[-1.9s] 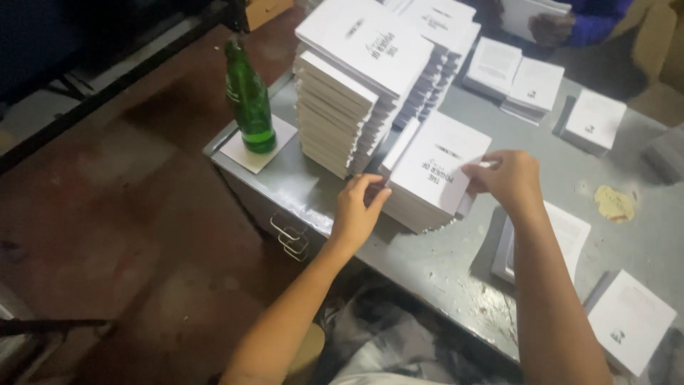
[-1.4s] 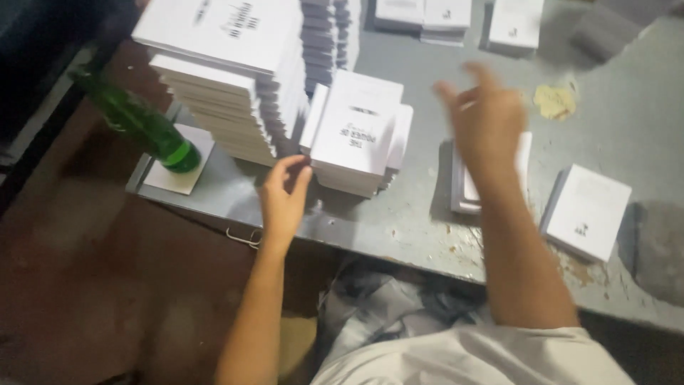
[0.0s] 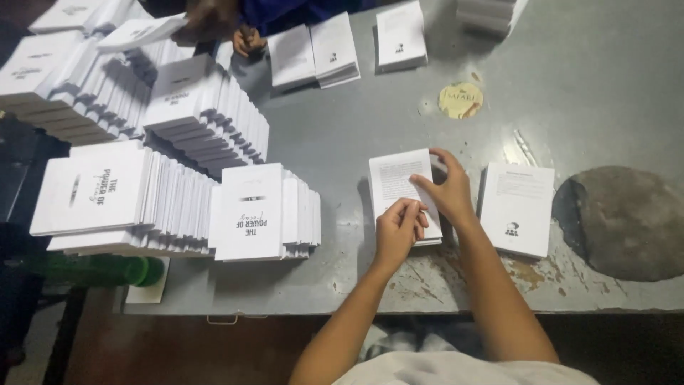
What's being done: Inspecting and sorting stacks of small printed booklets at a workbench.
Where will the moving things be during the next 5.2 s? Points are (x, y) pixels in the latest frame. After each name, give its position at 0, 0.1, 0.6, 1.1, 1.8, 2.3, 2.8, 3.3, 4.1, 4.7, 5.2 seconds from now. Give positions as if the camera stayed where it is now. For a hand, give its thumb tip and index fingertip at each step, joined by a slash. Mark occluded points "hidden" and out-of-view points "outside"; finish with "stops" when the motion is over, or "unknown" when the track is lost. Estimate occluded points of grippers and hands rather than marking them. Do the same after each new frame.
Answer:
booklet section with title and text pages: (402, 182) (398, 180) (400, 196) (401, 202) (401, 202) (411, 210) (403, 207) (356, 304) (356, 282) stops
left hand: (415, 202)/(426, 210) (413, 203)/(424, 211) (385, 192)/(409, 197) (391, 196)/(407, 206) (388, 196)/(406, 206) (404, 227)/(417, 235) (400, 216)/(414, 220) (337, 297)/(358, 295) (418, 272)/(428, 278) (508, 201)/(530, 210) (530, 212)/(535, 216)
right hand: (409, 179)/(426, 151) (411, 179)/(426, 151) (417, 197)/(430, 188) (417, 198)/(432, 191) (418, 199)/(432, 192) (419, 203)/(431, 182) (418, 196)/(414, 192) (372, 300)/(367, 293) (556, 186)/(579, 162) (529, 199)/(546, 172) (540, 212)/(553, 188)

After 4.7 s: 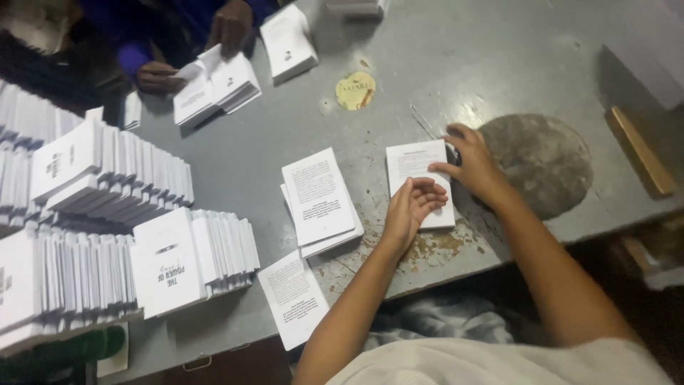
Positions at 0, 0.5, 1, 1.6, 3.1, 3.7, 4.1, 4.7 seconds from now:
booklet section with title and text pages: (294, 298) (294, 298) (294, 298) (294, 298) (294, 298) (302, 298) (296, 307) (320, 312)
booklet section with illustrated page: (418, 176) (414, 171) (423, 189) (423, 193) (429, 193) (351, 296) (327, 309) (317, 308)
left hand: (409, 179)/(431, 181) (425, 185)/(436, 186) (404, 184)/(422, 190) (403, 192)/(418, 188) (359, 252)/(373, 247) (297, 331)/(300, 332) (289, 348)/(288, 345) (312, 343)/(306, 336)
right hand: (432, 170)/(441, 140) (436, 182)/(438, 157) (449, 198)/(461, 175) (455, 201)/(464, 178) (453, 187)/(464, 199) (357, 276)/(361, 260) (332, 313)/(343, 271) (330, 334)/(323, 302)

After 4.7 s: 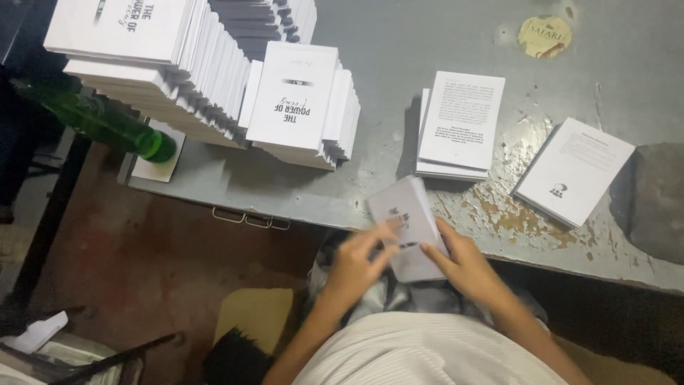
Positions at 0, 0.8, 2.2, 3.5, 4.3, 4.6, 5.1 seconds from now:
booklet section with title and text pages: (407, 228) (423, 213) (418, 218) (347, 162) (292, 97) stops
left hand: (396, 249)/(394, 240) (398, 213)/(386, 202) (384, 220)/(380, 207) (320, 176)/(312, 173) (235, 119)/(239, 123) (248, 138)/(221, 124) (267, 138)/(251, 119)
right hand: (417, 250)/(417, 219) (446, 218)/(449, 215) (441, 232)/(447, 214) (379, 172)/(395, 152) (319, 83)/(331, 79) (313, 83)/(331, 78) (312, 82)/(333, 75)

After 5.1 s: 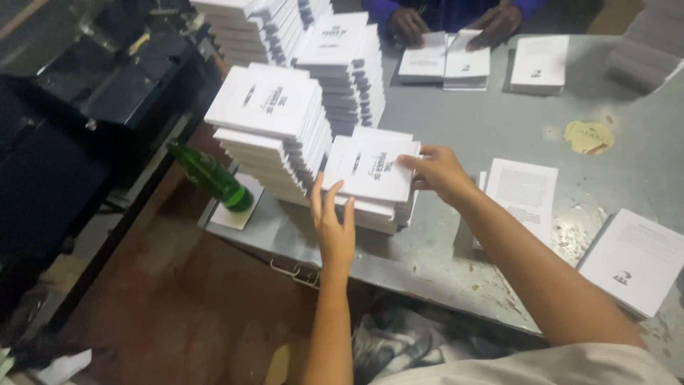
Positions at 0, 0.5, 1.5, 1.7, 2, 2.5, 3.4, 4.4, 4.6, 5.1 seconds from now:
booklet section with title and text pages: (520, 199) (520, 199) (517, 204) (523, 203) (516, 206) (517, 197) (517, 190) (520, 204) (519, 205) (518, 218)
left hand: (353, 199)/(343, 183) (351, 199)/(345, 184) (527, 229)/(537, 234) (515, 241)/(502, 221) (504, 250)/(483, 211) (518, 234)/(518, 230) (523, 183)/(540, 200) (528, 195)/(529, 220) (533, 193)/(536, 210) (535, 213)/(528, 214)
right hand: (398, 159)/(410, 154) (411, 165)/(417, 153) (542, 180)/(563, 165) (532, 191)/(557, 169) (529, 195)/(551, 173) (534, 194)/(551, 188) (562, 183)/(548, 185) (567, 194)/(545, 195) (567, 194)/(546, 196) (567, 191)/(550, 199)

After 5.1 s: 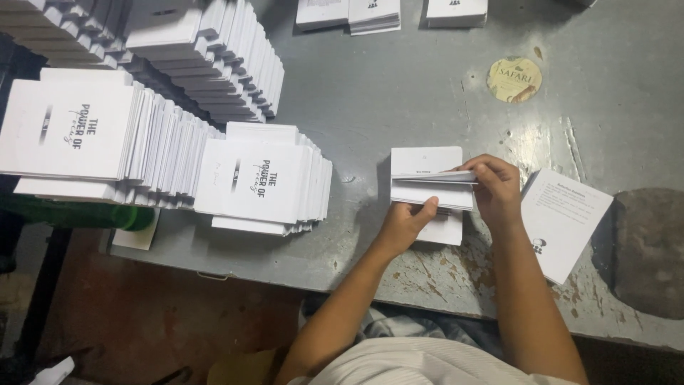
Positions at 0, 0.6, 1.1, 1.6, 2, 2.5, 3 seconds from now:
booklet section with title and text pages: (432, 195) (422, 195) (404, 236) (358, 269) stops
pile of illustrated booklet sections: (562, 225) (562, 225) (562, 225) (562, 225) (562, 225) (548, 227) (548, 233)
left hand: (437, 201)/(438, 194) (423, 206)/(426, 195) (396, 247)/(411, 231) (345, 262)/(362, 264) (356, 257)/(361, 260) (543, 290)/(548, 301) (561, 241)/(572, 255)
right hand: (477, 163)/(462, 170) (492, 167)/(485, 132) (453, 246)/(436, 225) (368, 287)/(373, 264) (516, 271)/(526, 247) (552, 230)/(629, 192) (568, 230)/(641, 188)

